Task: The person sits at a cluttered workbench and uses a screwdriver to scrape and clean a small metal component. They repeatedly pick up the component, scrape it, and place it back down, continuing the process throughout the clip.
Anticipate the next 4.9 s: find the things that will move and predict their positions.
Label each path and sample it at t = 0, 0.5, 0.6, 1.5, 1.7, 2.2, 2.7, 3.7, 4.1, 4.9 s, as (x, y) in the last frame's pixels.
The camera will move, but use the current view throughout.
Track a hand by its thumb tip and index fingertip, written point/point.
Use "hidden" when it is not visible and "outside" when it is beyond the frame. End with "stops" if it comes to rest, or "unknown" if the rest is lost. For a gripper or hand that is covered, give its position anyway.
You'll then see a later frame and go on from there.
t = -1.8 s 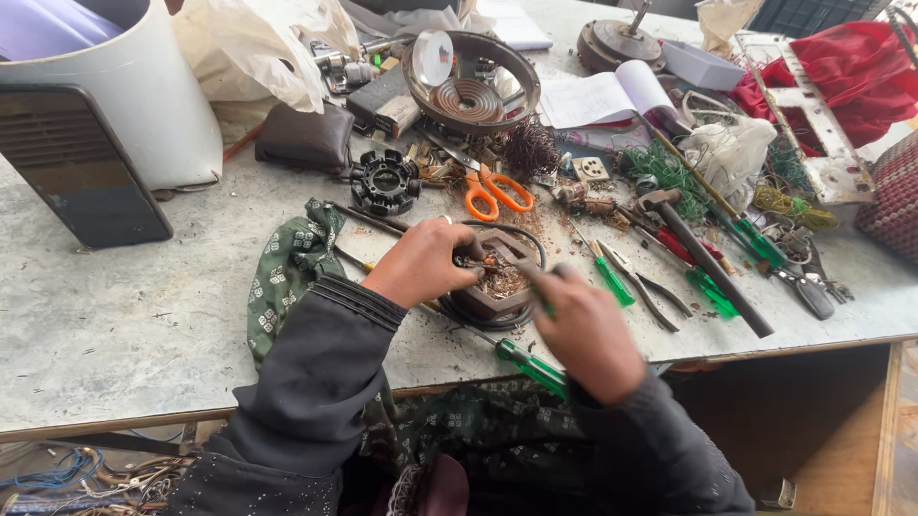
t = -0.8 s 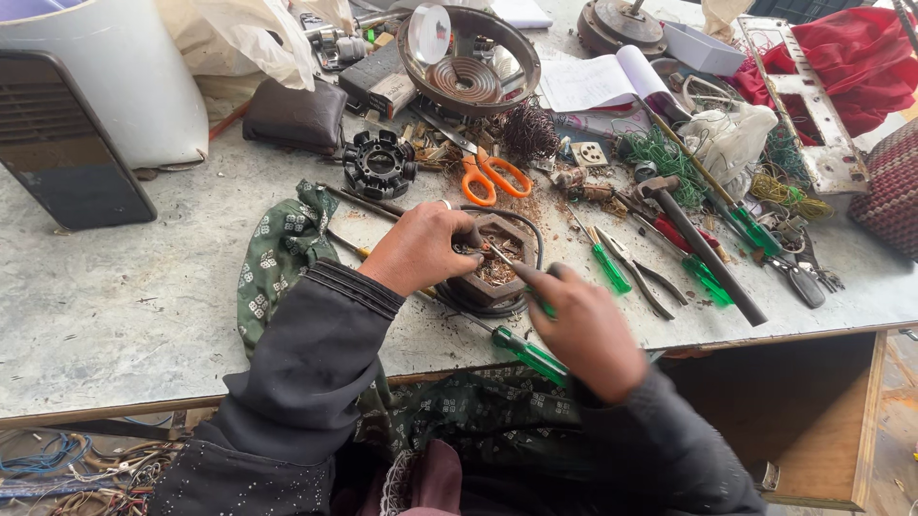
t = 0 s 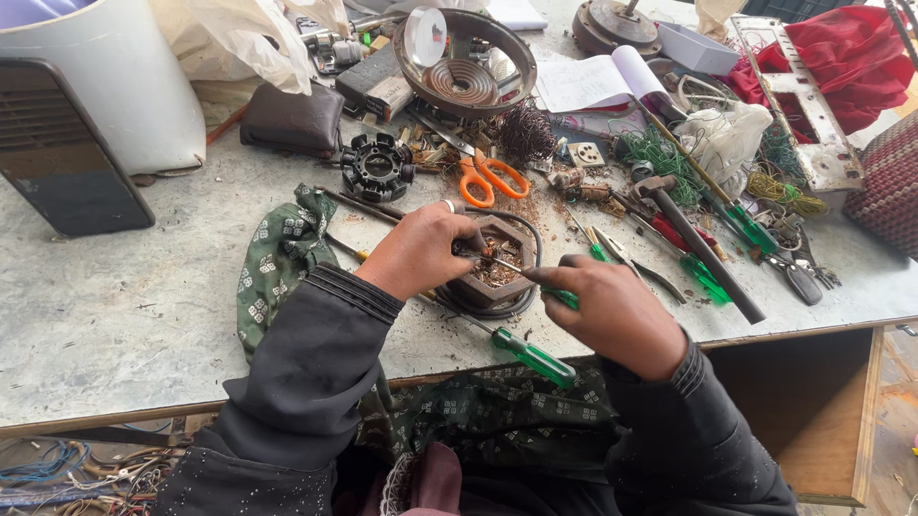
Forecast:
green-handled screwdriver: (539, 282) (522, 303) (523, 301) (534, 295) (536, 293) (531, 296) (537, 285) (539, 281) (519, 289) (528, 275)
right hand: (547, 304)/(531, 273) (522, 330)/(517, 286) (524, 330)/(518, 287) (540, 320)/(530, 284) (541, 315)/(531, 278) (541, 320)/(524, 287) (543, 312)/(524, 280) (541, 301)/(529, 271) (518, 319)/(515, 275) (539, 299)/(522, 268)

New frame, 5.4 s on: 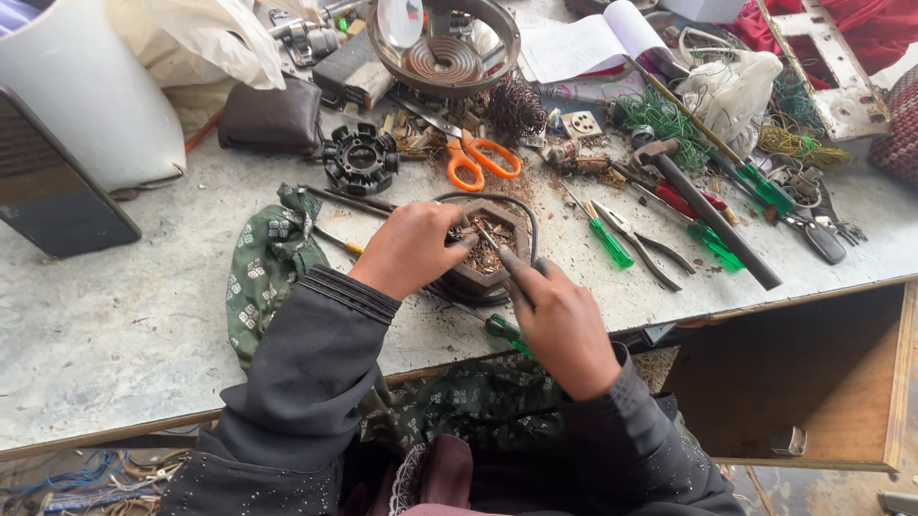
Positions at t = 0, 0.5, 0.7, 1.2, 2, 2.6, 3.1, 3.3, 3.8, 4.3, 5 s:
green-handled screwdriver: (512, 267) (519, 267) (508, 270) (513, 272) (524, 269) (519, 268) (523, 266) (520, 265) (522, 280) (532, 262) (527, 271)
right hand: (506, 287)/(501, 248) (525, 294)/(509, 256) (506, 289)/(497, 250) (513, 293)/(504, 254) (529, 294)/(515, 258) (518, 291)/(508, 251) (531, 291)/(516, 257) (524, 288)/(510, 254) (525, 303)/(516, 266) (540, 287)/(524, 254) (530, 294)/(516, 257)

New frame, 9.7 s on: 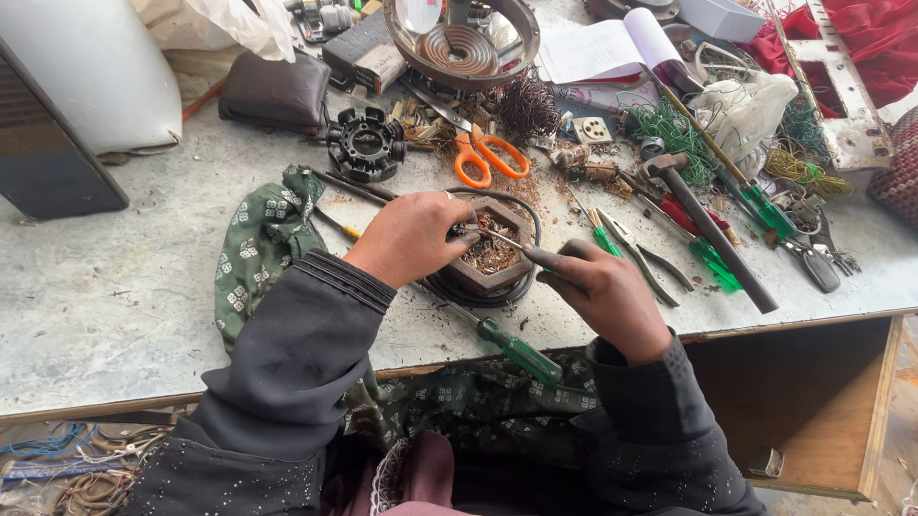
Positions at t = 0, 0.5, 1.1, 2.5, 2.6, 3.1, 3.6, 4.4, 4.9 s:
green-handled screwdriver: (534, 257) (533, 257) (568, 234) hidden hidden hidden hidden hidden hidden
small metal component with copper windings: (466, 228) (467, 226) (449, 189) (448, 184) (451, 189) (445, 177) (453, 149) (455, 155) (459, 158)
left hand: (470, 241)/(466, 219) (470, 239)/(465, 220) (455, 204)/(454, 175) (437, 168)/(450, 149) (436, 173)/(451, 152) (424, 153)/(435, 130) (431, 161)/(436, 144) (437, 171)/(430, 153) (445, 180)/(439, 165)
right hand: (539, 282)/(525, 251) (539, 283)/(525, 250) (576, 250)/(574, 208) (466, 185)/(447, 180) (468, 190)/(448, 187) (472, 184)/(440, 166) (476, 172)/(465, 128) (466, 171)/(461, 151) (469, 168)/(464, 153)

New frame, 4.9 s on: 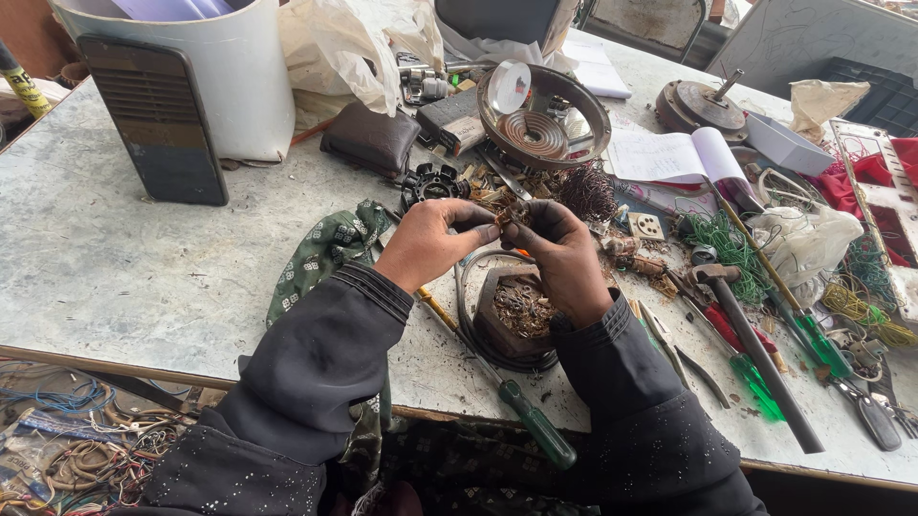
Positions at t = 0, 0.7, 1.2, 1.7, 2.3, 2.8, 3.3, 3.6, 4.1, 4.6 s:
left hand: (493, 234)/(491, 220) (492, 221)/(500, 220) (496, 226)/(500, 221) (506, 245)/(495, 225) (497, 237)/(501, 230) (490, 233)/(475, 226) (490, 233)/(476, 227) (485, 229)/(471, 224) (491, 230)/(486, 226) (486, 216)/(476, 208)
right hand: (516, 228)/(515, 215) (515, 226)/(522, 219) (529, 219)/(528, 201) (513, 224)/(510, 219) (511, 228)/(508, 222) (503, 235)/(508, 232) (505, 236)/(511, 232) (505, 232)/(513, 213) (506, 225)/(503, 219) (514, 220)/(516, 208)

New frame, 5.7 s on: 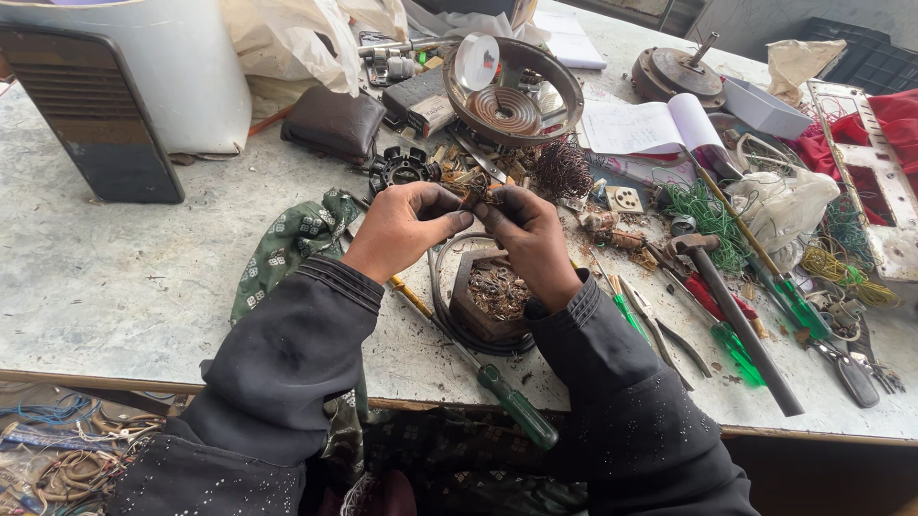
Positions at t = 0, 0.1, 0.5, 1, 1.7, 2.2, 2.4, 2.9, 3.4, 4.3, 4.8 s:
small metal component with copper windings: (476, 199) (476, 198) (478, 204) (460, 214) (458, 200) (472, 196) (478, 192) (480, 198) stops
left hand: (466, 221)/(462, 209) (465, 217)/(467, 209) (463, 215)/(465, 210) (458, 221)/(453, 211) (458, 202)/(471, 196) (465, 210)/(470, 191) (472, 215)/(461, 200) (469, 215)/(473, 201) (470, 222)/(466, 204) (479, 235)/(474, 215) (463, 210)/(479, 207)
right hand: (481, 211)/(479, 204) (484, 209)/(478, 202) (484, 207)/(480, 205) (467, 229)/(475, 223) (496, 198)/(486, 187) (491, 200)/(487, 188) (484, 207)/(484, 196) (492, 205)/(489, 199) (481, 208)/(489, 193) (488, 205)/(489, 201) (498, 196)/(496, 189)

